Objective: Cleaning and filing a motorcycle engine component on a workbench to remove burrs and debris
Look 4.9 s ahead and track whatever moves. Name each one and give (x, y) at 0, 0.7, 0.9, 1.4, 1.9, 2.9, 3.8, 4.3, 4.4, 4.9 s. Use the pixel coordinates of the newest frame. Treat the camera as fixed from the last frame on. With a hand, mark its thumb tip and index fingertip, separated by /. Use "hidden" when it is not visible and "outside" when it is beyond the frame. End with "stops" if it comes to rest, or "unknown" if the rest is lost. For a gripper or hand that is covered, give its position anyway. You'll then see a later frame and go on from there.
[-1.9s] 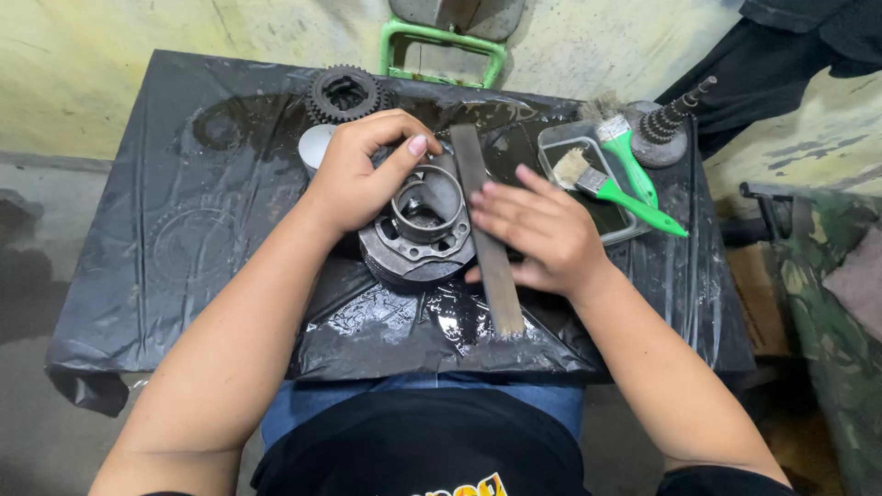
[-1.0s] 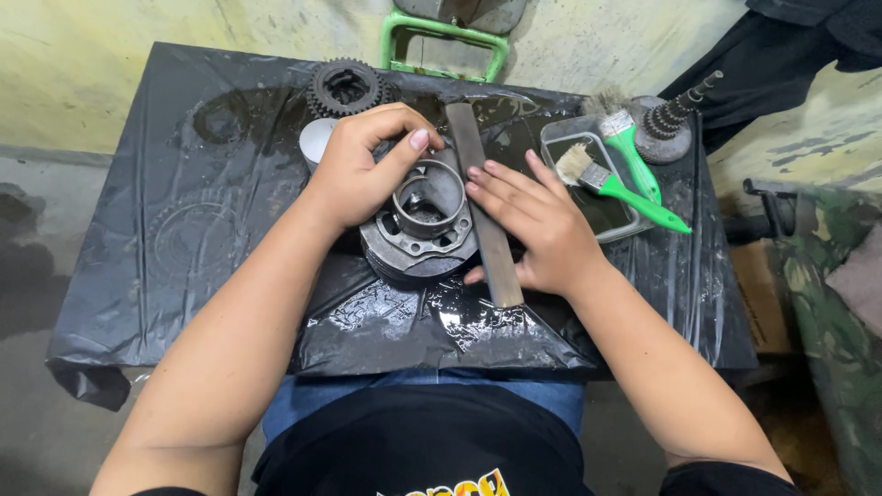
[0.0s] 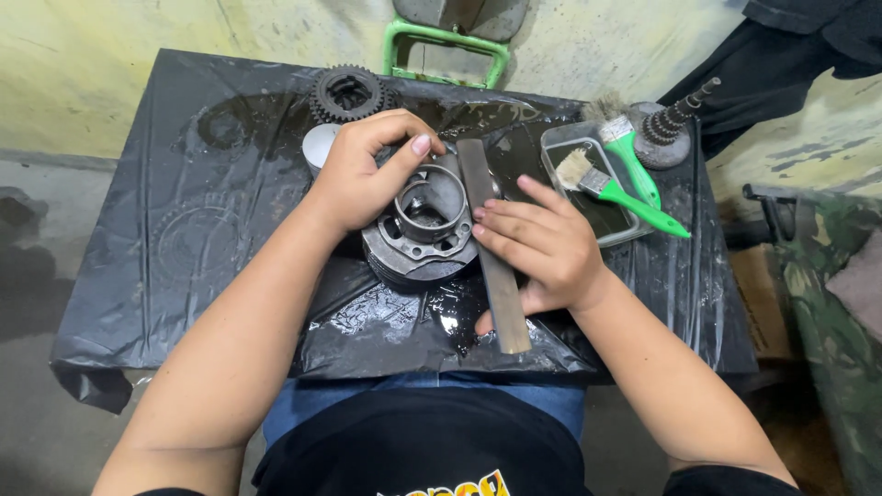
long flat metal file: (493, 245) (484, 207) (496, 236) (509, 226) (531, 190) (512, 199) (516, 204) (502, 196) (498, 189) (503, 194)
right hand: (464, 331)/(470, 237) (460, 305)/(466, 192) (477, 330)/(475, 223) (491, 315)/(487, 207) (535, 194)/(517, 173) (501, 256)/(498, 185) (514, 245)/(494, 193) (494, 244)/(485, 181) (483, 248)/(479, 171) (494, 260)/(484, 179)

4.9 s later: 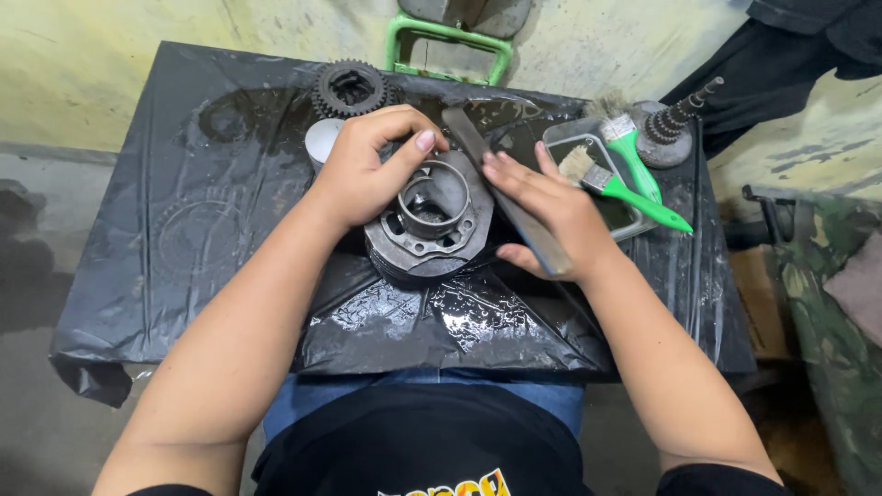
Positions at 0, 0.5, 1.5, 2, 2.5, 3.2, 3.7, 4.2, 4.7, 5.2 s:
long flat metal file: (506, 192) (517, 206) (542, 200) (532, 197) (524, 182) (518, 182) (503, 184) (499, 194) (506, 203) (521, 195)
right hand: (496, 258)/(487, 177) (503, 271)/(491, 189) (579, 234)/(522, 186) (540, 241)/(512, 183) (560, 193)/(510, 150) (533, 209)/(504, 173) (518, 217)/(491, 174) (501, 236)/(482, 186) (507, 260)/(491, 201) (544, 240)/(506, 189)

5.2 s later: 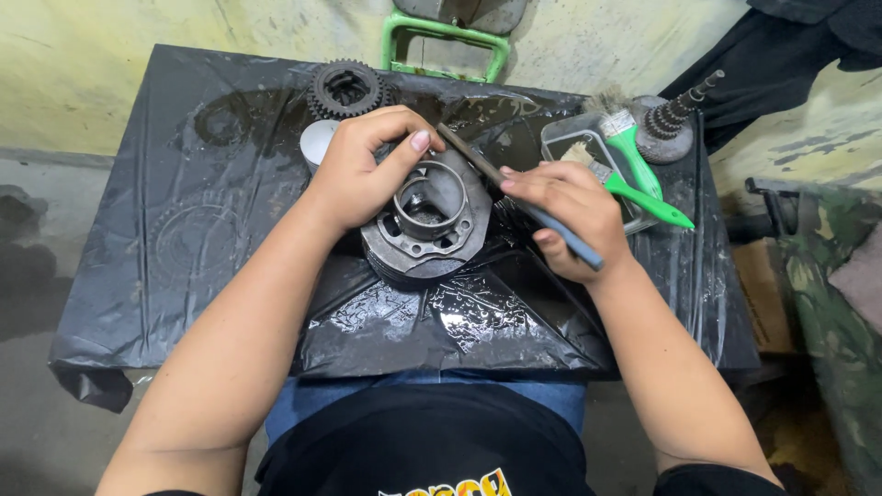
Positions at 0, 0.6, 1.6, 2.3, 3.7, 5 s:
long flat metal file: (517, 196) (526, 188) (532, 173) (571, 164) (607, 171) (623, 186)
left hand: (426, 131)/(439, 152) (443, 169)/(444, 162) (466, 223)/(466, 183) (459, 215)/(462, 177) stops
right hand: (541, 241)/(503, 189) (549, 218)/(521, 175) (556, 196)/(529, 165) (631, 165)/(576, 142) (678, 139)/(623, 149) (693, 152)/(630, 170)

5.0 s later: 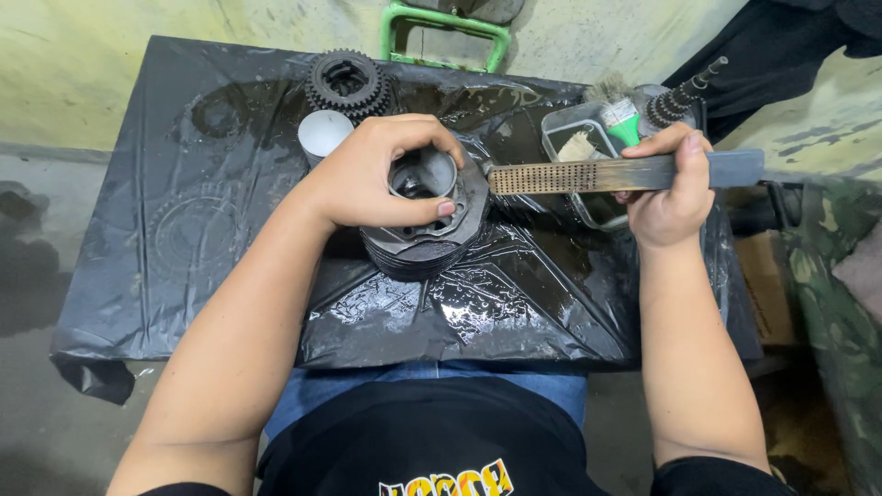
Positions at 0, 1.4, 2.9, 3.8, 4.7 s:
long flat metal file: (624, 174) (628, 161) (517, 197) (491, 205) (512, 192)
left hand: (458, 205)/(460, 166) (451, 208)/(458, 171) (459, 216)/(462, 165) (460, 216)/(466, 149) (457, 220)/(467, 147)
right hand: (696, 138)/(632, 158) (707, 130)/(652, 144) (513, 209)/(499, 173) (485, 261)/(481, 185) (513, 217)/(495, 183)

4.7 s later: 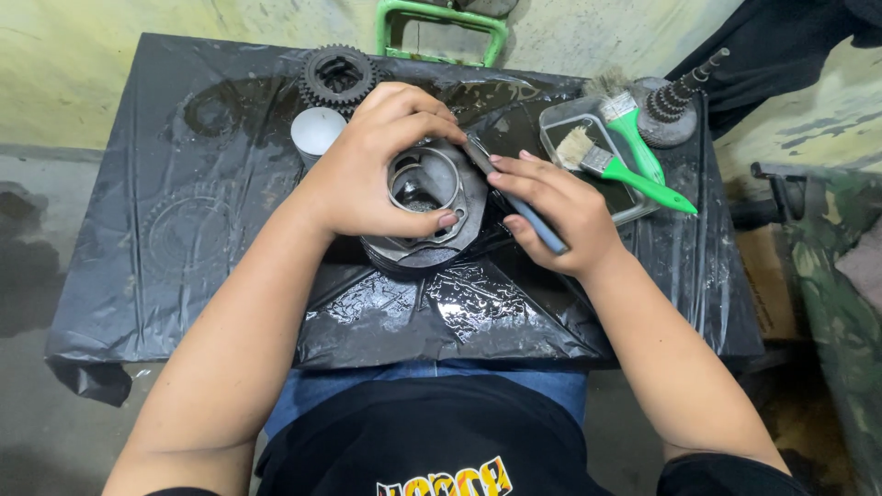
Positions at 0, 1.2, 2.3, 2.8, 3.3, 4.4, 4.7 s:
long flat metal file: (509, 189) (497, 186) (504, 189) (516, 179) (518, 138) (494, 195) (492, 194)
left hand: (453, 218)/(462, 144) (455, 217)/(460, 149) (453, 215)/(462, 137) (457, 211)/(470, 142) (476, 200)/(479, 170) (451, 172)/(459, 118) (446, 165)/(456, 116)
right hand: (509, 214)/(492, 180) (501, 245)/(490, 204) (521, 226)/(500, 176) (530, 198)/(507, 164) (569, 166)/(538, 136) (520, 247)/(496, 210) (507, 238)/(488, 205)

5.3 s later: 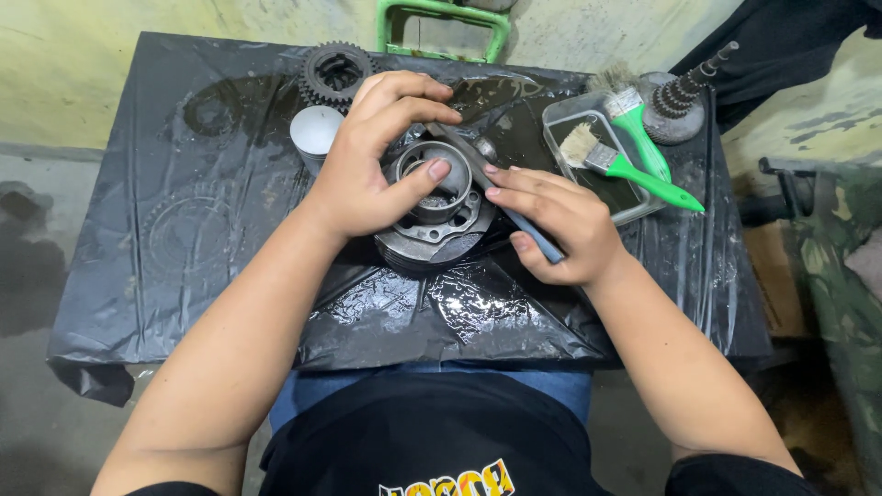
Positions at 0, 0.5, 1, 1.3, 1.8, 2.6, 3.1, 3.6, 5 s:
long flat metal file: (496, 190) (490, 192) (496, 194) (490, 191) (518, 155) (572, 124) (576, 161) (614, 187) (634, 165)
finned metal engine cylinder block: (431, 205) (433, 204) (432, 204) (433, 204) (432, 205) (452, 194) (456, 192) stops
left hand: (446, 163)/(455, 120) (448, 170)/(458, 121) (446, 161)/(456, 119) (445, 160)/(457, 122) (466, 228)/(477, 163) (472, 198)/(491, 150) (486, 206)/(496, 139) (494, 193)/(495, 137) (491, 192)/(494, 140)
right hand: (515, 231)/(489, 197) (497, 237)/(480, 203) (504, 246)/(483, 212) (490, 241)/(476, 202) (574, 168)/(541, 150) (639, 165)/(588, 158) (626, 171)/(587, 174) (698, 190)/(650, 207) (791, 132)/(724, 140)

